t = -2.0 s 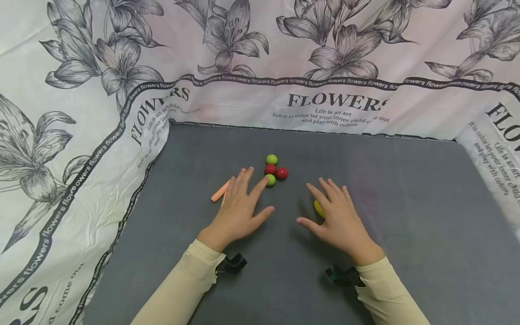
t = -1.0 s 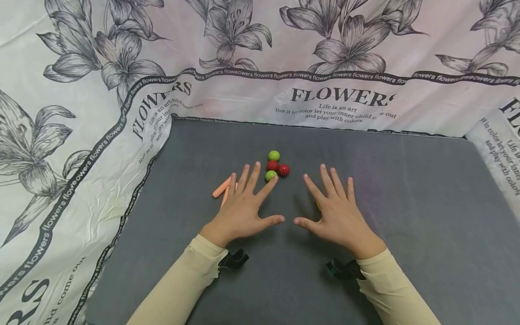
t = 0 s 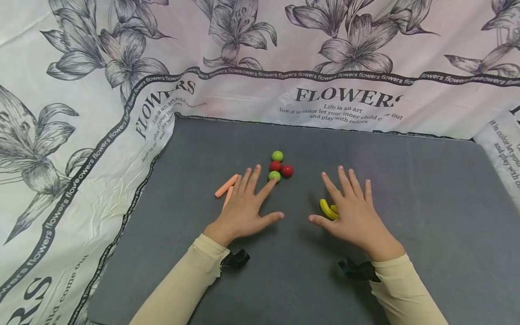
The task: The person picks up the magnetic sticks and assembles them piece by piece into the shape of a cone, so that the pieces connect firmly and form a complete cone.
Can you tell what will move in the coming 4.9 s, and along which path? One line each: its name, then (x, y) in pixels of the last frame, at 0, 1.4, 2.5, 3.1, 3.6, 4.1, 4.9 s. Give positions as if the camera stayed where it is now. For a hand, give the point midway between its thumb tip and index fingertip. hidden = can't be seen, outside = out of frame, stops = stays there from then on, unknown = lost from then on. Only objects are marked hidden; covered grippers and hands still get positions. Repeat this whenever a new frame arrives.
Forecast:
green magnetic ball: (275, 176) (276, 180) (276, 199) (278, 204) (280, 209) stops
curved yellow magnetic stick: (327, 210) (320, 211) (295, 199) (292, 201) (292, 202) (286, 192) (280, 189)
left hand: (282, 195) (282, 181) (283, 200) (285, 204) (286, 206) stops
right hand: (319, 195) (319, 211) (297, 196) (294, 197) (296, 195) (322, 191) (335, 208)

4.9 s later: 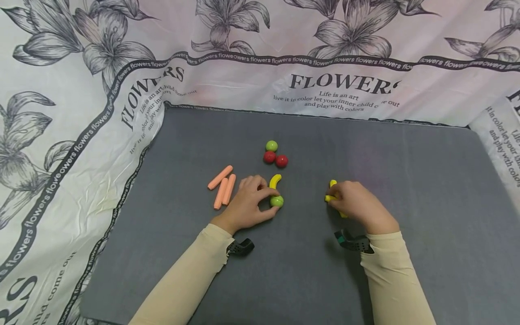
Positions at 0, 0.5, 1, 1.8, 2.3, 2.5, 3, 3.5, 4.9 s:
red magnetic ball: (281, 161) (281, 161) (281, 161) (281, 161) (281, 161) (281, 161) (281, 161) (282, 161) (298, 183)
curved yellow magnetic stick: (335, 202) (324, 206) (303, 199) (293, 199) (292, 200) (292, 200) (295, 198) (294, 200) (292, 203)
right hand: (331, 199) (324, 197) (307, 186) (301, 187) (298, 188) (297, 186) (288, 159) (284, 162) (300, 183)

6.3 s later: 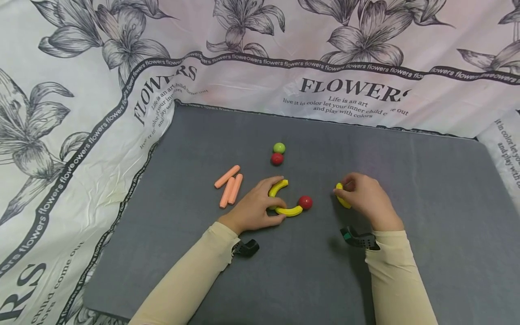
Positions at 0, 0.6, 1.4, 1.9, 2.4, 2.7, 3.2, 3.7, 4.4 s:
green magnetic ball: hidden hidden hidden hidden hidden (272, 205) (267, 213) (266, 219) (265, 220)
red magnetic ball: (305, 202) (305, 202) (305, 202) (305, 202) (305, 204) (305, 206) (302, 214) (300, 217) (300, 218)
curved yellow magnetic stick: (277, 187) (277, 187) (277, 188) (277, 187) (277, 187) (277, 187) (273, 196) stops
curved yellow magnetic stick: (289, 211) (289, 211) (289, 212) (289, 212) (289, 212) (287, 213) (284, 224) (283, 228) (284, 228)
curved yellow magnetic stick: (340, 196) (330, 192) (311, 184) (309, 185) (308, 186) (307, 188) (303, 195) (300, 198) (296, 195)
left hand: (289, 211) (289, 211) (289, 212) (289, 212) (289, 212) (292, 208) (281, 186) (282, 196) (281, 197)
right hand: (341, 189) (331, 186) (316, 179) (311, 181) (311, 183) (311, 185) (305, 192) (295, 174) (278, 161)

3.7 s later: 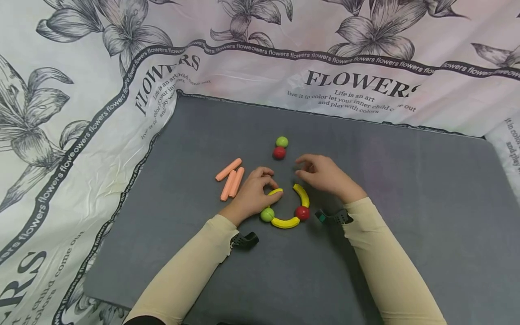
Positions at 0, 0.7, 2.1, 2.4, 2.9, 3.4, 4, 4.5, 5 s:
red magnetic ball: (279, 153) (278, 156) (286, 185) (286, 186) (287, 186) (289, 185) (289, 185) (288, 185) (285, 188)
straight peach magnetic stick: (228, 169) (228, 169) (228, 169) (228, 169) (228, 169) (228, 169) (235, 165) (237, 161) (282, 173)
left hand: (285, 192) (284, 193) (281, 187) (281, 188) (282, 187) (285, 186) (240, 163) (248, 159) (286, 171)
right hand: (298, 169) (281, 156) (288, 187) (294, 192) stops

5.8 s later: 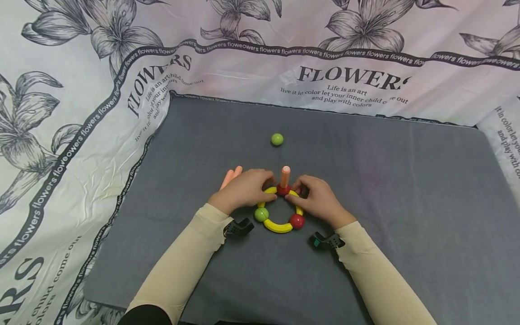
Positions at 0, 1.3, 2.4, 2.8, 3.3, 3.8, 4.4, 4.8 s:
green magnetic ball: (261, 214) (257, 190) (260, 186) (263, 186) (262, 180) (270, 178) (275, 180) (286, 176)
red magnetic ball: (297, 220) (275, 220) (277, 216) (275, 215) (268, 213) (249, 200) (249, 197) (254, 181)
red magnetic ball: (283, 190) (290, 191) (294, 189) (294, 189) (294, 192) (281, 209) (281, 211) (275, 207)
curved yellow magnetic stick: (267, 193) (274, 182) (277, 178) (277, 178) (281, 178) (282, 185) (286, 188) (288, 196)
curved yellow magnetic stick: (277, 227) (258, 210) (260, 205) (260, 205) (257, 200) (258, 180) (257, 182) (269, 171)
curved yellow magnetic stick: (297, 200) (290, 212) (292, 208) (291, 208) (286, 211) (262, 214) (261, 213) (258, 199)
straight peach magnetic stick: (285, 177) (295, 180) (298, 177) (298, 178) (298, 181) (284, 199) (284, 201) (279, 195)
straight peach magnetic stick: (237, 172) (237, 178) (262, 172) (262, 171) (266, 168) (275, 169) (281, 171) (290, 169)
left hand: (280, 192) (244, 179) (267, 173) (262, 187) (259, 196) (266, 180) (245, 170) (235, 180)

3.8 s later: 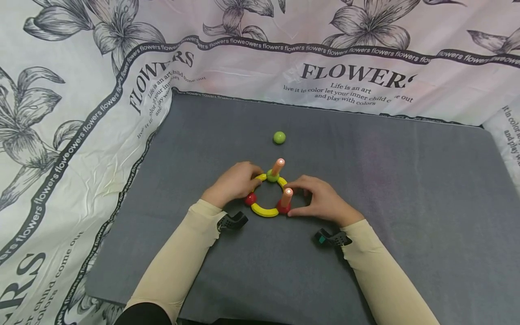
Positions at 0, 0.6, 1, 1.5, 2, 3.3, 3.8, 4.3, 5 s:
green magnetic ball: (272, 176) (277, 178) (288, 175) (289, 175) (290, 175) (290, 186) stops
green magnetic ball: (279, 137) (279, 137) (279, 137) (279, 137) (279, 137) (279, 137) (278, 138) (283, 147) (295, 162)
red magnetic ball: (251, 199) (250, 196) (255, 179) (257, 175) stops
red magnetic ball: (283, 208) (283, 210) (277, 206) (275, 203) (274, 203) (263, 205) stops
curved yellow magnetic stick: (284, 183) (288, 187) (290, 195) (289, 195) (289, 195) (282, 203) stops
curved yellow magnetic stick: (260, 179) (259, 180) (271, 170) (274, 168) (275, 168) (279, 172) stops
curved yellow magnetic stick: (264, 212) (263, 212) (260, 198) (259, 194) (259, 194) (253, 192) stops
straight peach magnetic stick: (286, 198) (286, 200) (281, 194) (278, 193) (278, 193) (266, 194) stops
straight peach magnetic stick: (277, 167) (283, 169) (293, 168) (295, 168) (295, 168) (295, 180) stops
straight peach magnetic stick: (225, 185) (225, 185) (223, 182) (243, 155) (257, 163) (252, 162) (247, 162) stops
left hand: (268, 179) (247, 169) (237, 178) (256, 160) (265, 168) (264, 175) stops
right hand: (290, 201) (290, 200) (290, 199) (289, 200) (289, 199) (304, 160) (280, 136) (283, 146) (296, 162)

